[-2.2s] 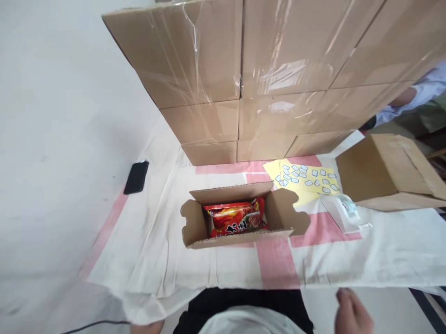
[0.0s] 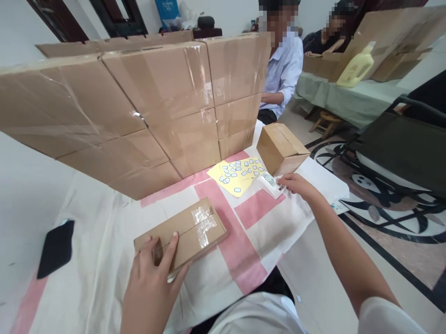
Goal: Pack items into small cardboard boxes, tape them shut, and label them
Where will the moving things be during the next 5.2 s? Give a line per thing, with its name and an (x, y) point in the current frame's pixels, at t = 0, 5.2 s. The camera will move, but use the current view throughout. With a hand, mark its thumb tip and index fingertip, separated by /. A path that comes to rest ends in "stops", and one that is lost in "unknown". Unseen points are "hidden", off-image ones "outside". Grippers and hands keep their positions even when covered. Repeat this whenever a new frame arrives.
left hand: (181, 258)/(176, 233) (190, 254)/(182, 232)
right hand: (277, 180)/(282, 186) (274, 206)/(271, 211)

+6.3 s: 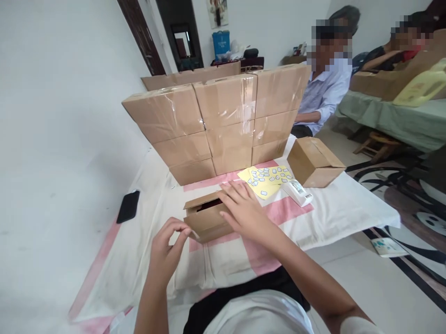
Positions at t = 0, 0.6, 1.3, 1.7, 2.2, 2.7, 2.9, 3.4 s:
small cardboard box with old tape patch: (211, 216) (216, 211) (219, 211) (219, 211) (214, 211) stops
piece of clear tape: (193, 232) (206, 215) hidden hidden (205, 214) stops
left hand: (188, 228)/(189, 235) (205, 213)/(205, 217) (209, 208)/(208, 196) (206, 201)/(207, 196) (279, 256)/(275, 256) (284, 273)/(280, 270) stops
right hand: (225, 215)/(217, 201) (216, 221)/(209, 208) (215, 220)/(209, 207) (250, 205)/(244, 202) (258, 180)/(255, 181) (256, 183)/(253, 183) (258, 184)/(256, 185) (259, 181)/(259, 181)

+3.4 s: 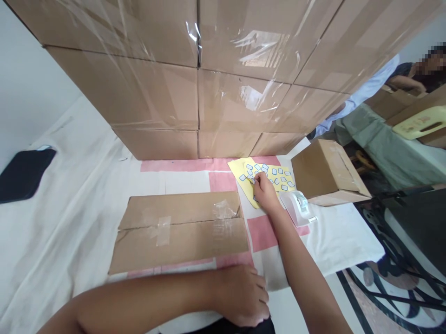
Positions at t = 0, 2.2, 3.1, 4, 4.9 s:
small cardboard box with old tape patch: (180, 231) (190, 225) (202, 222) stops
piece of clear tape: (163, 231) (142, 222) (141, 234) (154, 227) (149, 231)
small blue-edged white label: (254, 179) (257, 197) (255, 209) (253, 214) (241, 236)
left hand: (262, 319)/(255, 314) (147, 226)/(152, 220) (140, 233)/(150, 196) (146, 230)/(148, 197) (141, 235)/(131, 218)
right hand: (256, 181)/(255, 180) (242, 215)/(268, 178) (246, 234)/(272, 193) (247, 233)/(258, 200) (234, 245)/(232, 227)

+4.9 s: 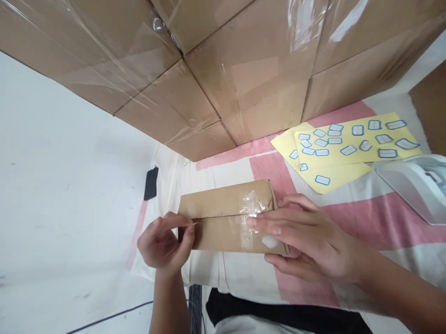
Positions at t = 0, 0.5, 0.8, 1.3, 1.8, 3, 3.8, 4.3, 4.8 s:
small cardboard box with old tape patch: (231, 219) (229, 216) (231, 216) (232, 216) (231, 214) (235, 215) (232, 209) (240, 207) (231, 207)
piece of clear tape: (194, 223) (200, 216) (201, 213) (203, 212) (197, 219) (202, 212) hidden hidden hidden
small blue-edged white label: (270, 241) (266, 242) (268, 228) (259, 219) (263, 220) (263, 221) (282, 210) (286, 213) (282, 218)
left hand: (190, 225)/(158, 221) (196, 218)/(172, 194) (199, 212)/(185, 186) (201, 211)/(194, 181) (194, 216)/(192, 190) (200, 218)/(197, 190) (199, 191)/(195, 179) unknown
right hand: (270, 247)/(253, 230) (268, 241)/(259, 238) (268, 241)/(249, 214) (266, 240)/(252, 210) (265, 241)/(249, 208) (262, 244)/(246, 212) (289, 206)/(268, 193) (287, 212)/(261, 190) (285, 214)/(257, 196)

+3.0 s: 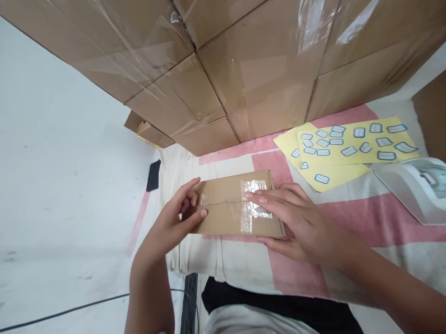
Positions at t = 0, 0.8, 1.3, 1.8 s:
small cardboard box with old tape patch: (236, 205) (233, 200) (241, 197) (232, 199)
small blue-edged white label: (262, 210) (281, 202) (285, 205) (280, 210)
left hand: (202, 207)/(200, 181) (202, 182)/(198, 171) unknown
right hand: (260, 232)/(248, 200) (288, 199)/(268, 185) (285, 205)/(263, 181) (283, 207)/(258, 187)

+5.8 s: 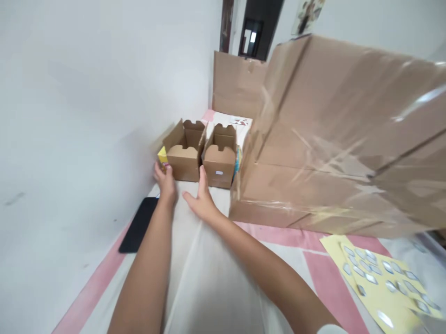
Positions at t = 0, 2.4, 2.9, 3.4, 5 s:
wider open cardboard box: (184, 154) hidden hidden outside outside
yellow snack box: (162, 156) hidden (370, 312) hidden outside

